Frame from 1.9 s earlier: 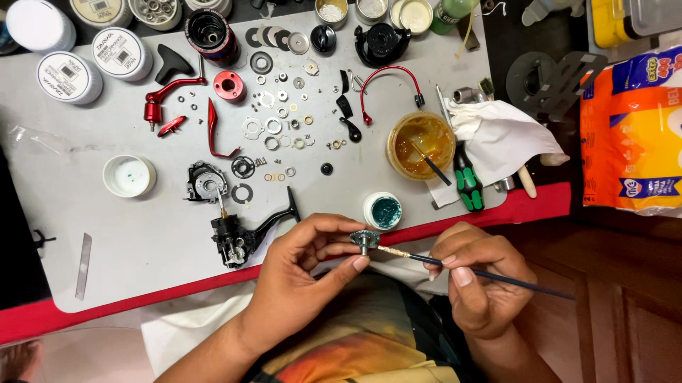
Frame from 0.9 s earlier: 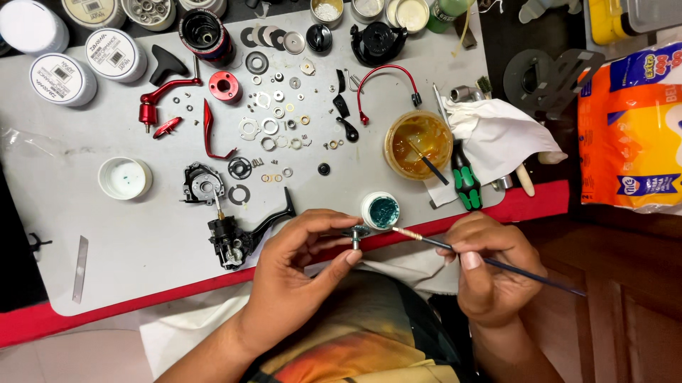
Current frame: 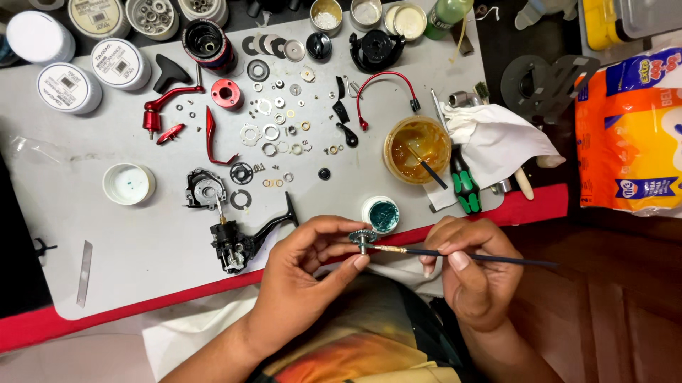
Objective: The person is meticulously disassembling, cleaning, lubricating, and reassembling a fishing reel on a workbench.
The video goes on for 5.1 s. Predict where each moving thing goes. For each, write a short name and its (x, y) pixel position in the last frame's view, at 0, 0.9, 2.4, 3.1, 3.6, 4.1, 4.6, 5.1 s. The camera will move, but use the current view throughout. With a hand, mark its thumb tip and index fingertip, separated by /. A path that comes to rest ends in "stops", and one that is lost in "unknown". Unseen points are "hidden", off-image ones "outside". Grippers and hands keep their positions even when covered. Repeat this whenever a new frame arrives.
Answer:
round metal drive gear with shaft: (362, 238) (365, 240) (364, 239) (364, 245) (358, 245) (359, 244) (362, 253) (360, 246)
long thin dark-handled paintbrush: (462, 256) (467, 273) (465, 265) (438, 233) (454, 247) (502, 283) (476, 285) (467, 263)
left hand: (364, 261)/(358, 232) (365, 262)/(354, 237) (365, 261)/(351, 234) (364, 267)/(362, 235) (358, 268)/(347, 239) (353, 265)/(347, 235) (363, 278)/(347, 254) (358, 271)/(350, 236)
right hand: (451, 251)/(446, 254) (447, 262)/(440, 264) (448, 258)/(443, 259) (387, 249)/(404, 244) (412, 252)/(419, 249) (512, 296)/(465, 271) (467, 284)/(444, 276) (465, 263)/(452, 259)

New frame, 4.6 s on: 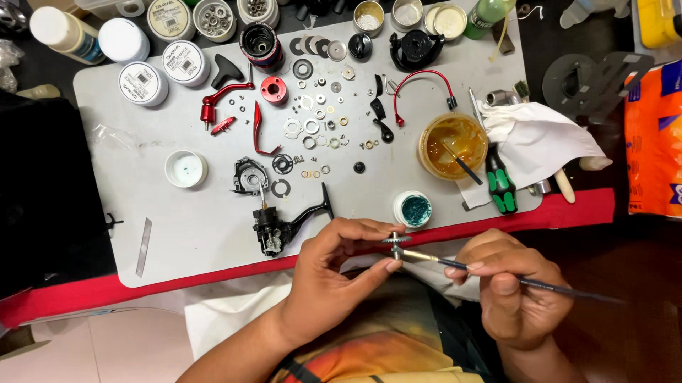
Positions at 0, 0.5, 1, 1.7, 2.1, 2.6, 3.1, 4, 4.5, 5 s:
round metal drive gear with shaft: (395, 242) (392, 238) (391, 239) (388, 226) (384, 220) (369, 200) (385, 226) (389, 220) (400, 231) (402, 235)
long thin dark-handled paintbrush: (509, 278) (500, 258) (509, 259) (483, 265) (485, 263) (469, 256) (510, 295) (482, 267) (494, 262) (496, 272)
left hand: (395, 266)/(381, 241) (390, 261)/(383, 228) (390, 259)/(389, 227) (389, 245)/(379, 218) (382, 236)/(374, 210) (370, 217)/(359, 188) (384, 240)/(373, 215) (390, 236)/(379, 214) (401, 244)/(395, 221) (403, 248)/(400, 226)
right hand: (500, 276)/(476, 269) (498, 257)/(485, 254) (495, 256)/(483, 254) (458, 247)/(454, 245) (463, 247)/(460, 246) (433, 255)/(431, 241) (492, 288)/(469, 259) (467, 256)/(464, 254) (491, 258)/(480, 252) (484, 264)/(478, 257)

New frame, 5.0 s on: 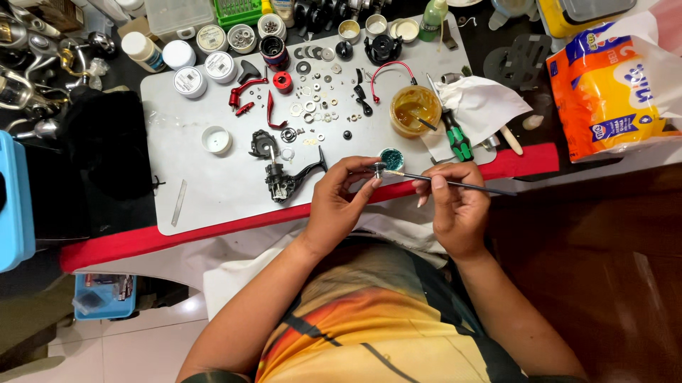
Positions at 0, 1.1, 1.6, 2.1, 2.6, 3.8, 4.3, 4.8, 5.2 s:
round metal drive gear with shaft: (378, 168) (374, 169) (374, 170) (370, 169) (299, 119) (376, 152) (390, 169) stops
long thin dark-handled paintbrush: (449, 183) (450, 185) (449, 188) (445, 190) (437, 153) (458, 173) (484, 199) (469, 204) (461, 195)
left hand: (380, 179)/(376, 160) (374, 180)/(372, 157) (374, 180)/(370, 160) (369, 178)/(363, 162) (291, 125)/(287, 117) (374, 167)/(363, 153) (391, 184)/(380, 167) (390, 186)/(381, 171) (386, 183)/(377, 167)
right hand: (438, 175)/(436, 176) (441, 178)/(436, 179) (438, 180)/(434, 182) (433, 182)/(430, 184) (422, 145)/(422, 147) (446, 168)/(443, 166) (465, 188)/(457, 193) (450, 191)/(445, 195) (444, 184)/(437, 190)

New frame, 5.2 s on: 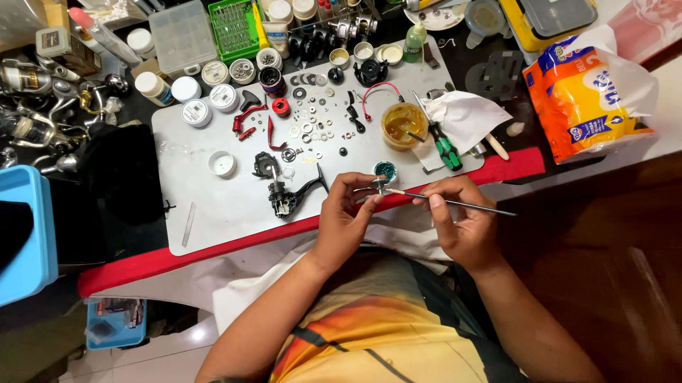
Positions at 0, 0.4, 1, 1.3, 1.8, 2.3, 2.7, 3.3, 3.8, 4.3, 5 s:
round metal drive gear with shaft: (380, 184) (377, 183) (350, 192) (361, 188) (374, 204) (374, 202) (370, 203) (368, 206) (366, 205) (366, 205) (361, 193)
long thin dark-handled paintbrush: (450, 201) (446, 202) (432, 223) (465, 203) (454, 234) (452, 237) (451, 237) (434, 245) (437, 242) (440, 236) (421, 199)
left hand: (380, 194)/(371, 180) (373, 193)/(372, 171) (346, 200)/(344, 180) (357, 196)/(353, 177) (370, 212)/(367, 194) (368, 209)/(370, 194) (371, 210)/(370, 192) (375, 215)/(373, 193) (370, 212)/(372, 192) (368, 211)/(372, 192) (362, 200)/(357, 184)
right hand: (433, 191)/(427, 197) (429, 191)/(425, 197) (422, 215)/(409, 214) (449, 198)/(441, 197) (435, 226)/(429, 223) (429, 224)/(425, 224) (431, 225)/(426, 225) (411, 233)/(406, 232) (416, 231)/(410, 233) (418, 224)/(414, 225) (408, 189)/(406, 189)

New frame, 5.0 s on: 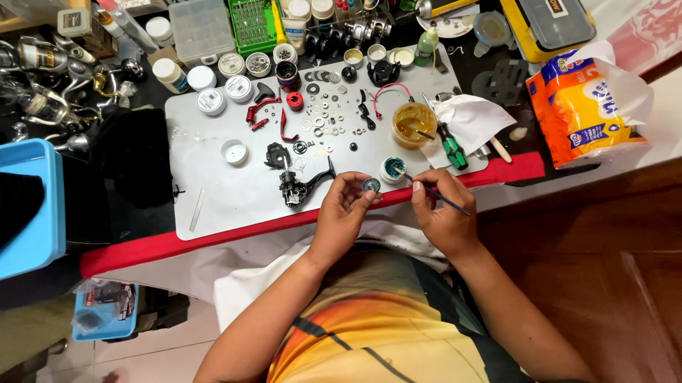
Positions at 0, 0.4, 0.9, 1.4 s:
long thin dark-handled paintbrush: (432, 191) (445, 198) (440, 200) (439, 203)
right hand: (419, 181)/(417, 181) (428, 192)/(423, 194) (421, 195)/(417, 195) (419, 196)/(417, 199)

